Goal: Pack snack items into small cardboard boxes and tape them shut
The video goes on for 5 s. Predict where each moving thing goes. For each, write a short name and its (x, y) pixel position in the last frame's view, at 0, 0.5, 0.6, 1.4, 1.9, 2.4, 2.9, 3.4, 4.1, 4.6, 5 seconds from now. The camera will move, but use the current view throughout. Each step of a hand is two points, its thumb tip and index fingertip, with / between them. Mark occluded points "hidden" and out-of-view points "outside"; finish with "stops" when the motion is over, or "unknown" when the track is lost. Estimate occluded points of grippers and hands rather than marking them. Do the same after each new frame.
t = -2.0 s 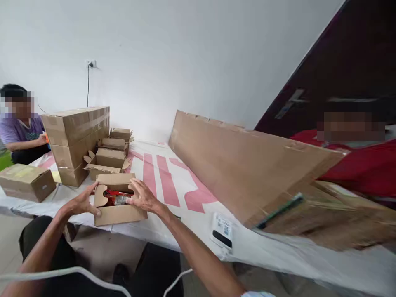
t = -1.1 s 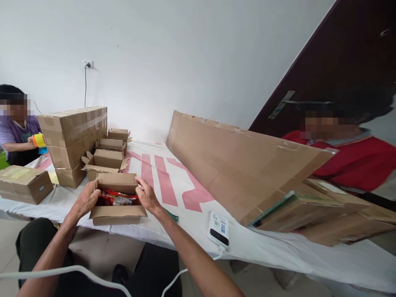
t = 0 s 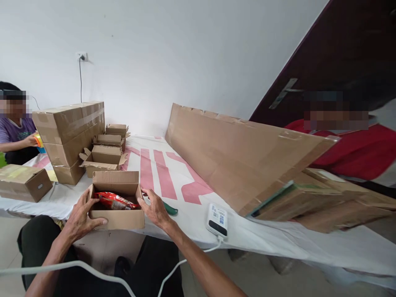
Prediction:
red snack packet: (116, 201) (113, 197) (112, 195) (116, 175) (118, 176) stops
left hand: (104, 219)/(100, 201) (105, 210)/(99, 201) (105, 209)/(99, 198) (102, 189)/(97, 180) (115, 173)/(114, 177) (114, 169)/(114, 176) (111, 167)/(107, 174) (111, 171)/(105, 176) (111, 171)/(104, 176) (112, 177)/(108, 178) (111, 175)/(105, 178)
right hand: (140, 198)/(138, 191) (124, 202)/(128, 198) (124, 200)/(128, 199) (133, 171)/(139, 180) (128, 167)/(129, 173) (132, 163)/(131, 172) (130, 162)/(130, 170) (130, 161)/(127, 166) (129, 161)/(129, 169) stops

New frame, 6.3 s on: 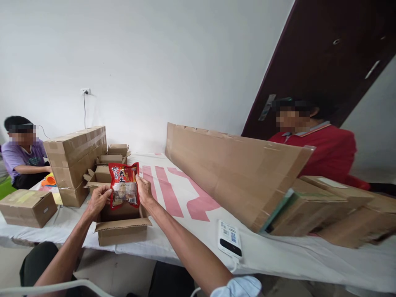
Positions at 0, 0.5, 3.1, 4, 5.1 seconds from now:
red snack packet: (124, 185) (121, 178) (167, 193) (136, 179) (110, 184)
small cardboard box: (100, 178) (100, 178) hidden (114, 166) (114, 166)
right hand: (136, 173)/(139, 183) (132, 171)/(133, 180) (171, 196)/(167, 199) (144, 181)/(147, 186) (164, 206)/(166, 215)

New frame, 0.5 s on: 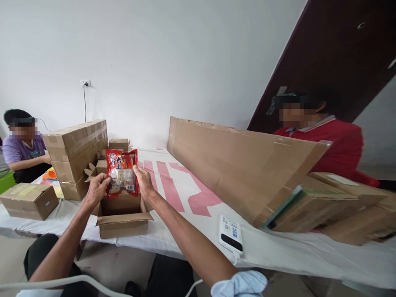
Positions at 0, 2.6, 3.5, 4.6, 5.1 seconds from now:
red snack packet: (122, 172) (168, 188) (137, 174) (111, 179) (113, 178)
small cardboard box: (99, 171) hidden (115, 160) stops
right hand: (133, 166)/(134, 175) (172, 191)/(168, 194) (145, 176)/(148, 181) (165, 201)/(166, 209) (165, 204)/(165, 211)

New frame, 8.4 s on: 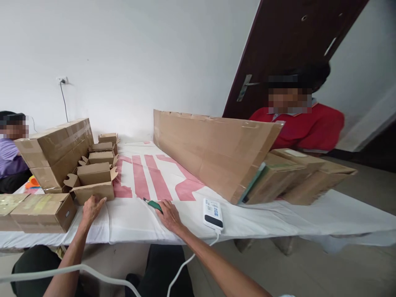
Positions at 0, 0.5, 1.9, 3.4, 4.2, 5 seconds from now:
small cardboard box: (45, 213) (45, 213) (45, 213) (51, 215) (79, 219) (106, 216)
left hand: (104, 199)/(100, 202) (102, 188)/(99, 197) (108, 198)/(106, 194) (55, 221)/(57, 200) (87, 227)/(93, 199) (82, 212)/(82, 208)
right hand: (158, 209)/(156, 206) (158, 209)/(156, 206) (159, 211)/(157, 208) (83, 262)/(70, 236) (157, 212)/(156, 207) (158, 212)/(157, 209)

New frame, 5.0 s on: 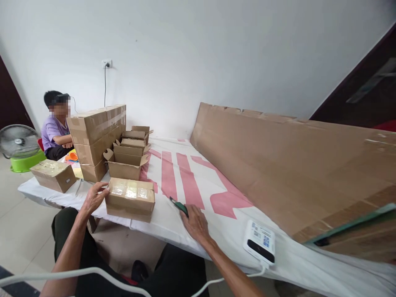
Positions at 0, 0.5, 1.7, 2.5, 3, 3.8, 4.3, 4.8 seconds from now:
green utility knife: (181, 207) (182, 205) (162, 194) (161, 190) (142, 193) (125, 193) (124, 192) (121, 191)
left hand: (110, 188)/(109, 185) (112, 188)/(114, 184) (115, 193)/(117, 187) (114, 196)/(117, 189) (113, 201)/(114, 195) stops
right hand: (183, 211)/(182, 208) (184, 209)/(184, 210) (162, 198)/(161, 198) (163, 193)/(161, 197) (146, 196)/(139, 193) (132, 193)/(128, 194) (130, 192)/(130, 194) (128, 191)/(128, 192)

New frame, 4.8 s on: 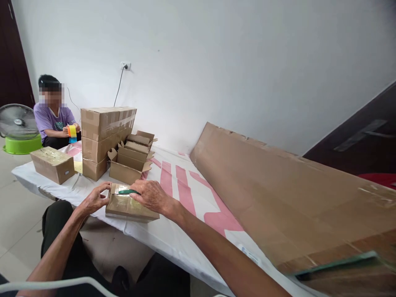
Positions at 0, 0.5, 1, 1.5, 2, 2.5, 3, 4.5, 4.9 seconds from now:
green utility knife: (127, 192) (125, 191) (138, 195) (180, 195) (179, 216) (187, 222) (187, 222) hidden hidden
small cardboard box: (130, 203) (131, 203) (132, 202) (135, 201) (135, 197) (133, 198) stops
left hand: (111, 201)/(115, 194) (109, 200)/(116, 190) (111, 199)/(118, 190) (113, 196)/(119, 184) (117, 200)/(117, 177) (116, 203)/(117, 177) (124, 191)/(120, 182) (119, 206)/(123, 177) (120, 205)/(121, 179)
right hand: (131, 193)/(130, 193) (129, 193)/(131, 193) (141, 195)/(144, 196) (181, 196)/(178, 198) (178, 218)/(176, 215) (143, 209)/(154, 186) (143, 197)/(150, 191) (144, 205)/(142, 202) (144, 202)/(142, 198)

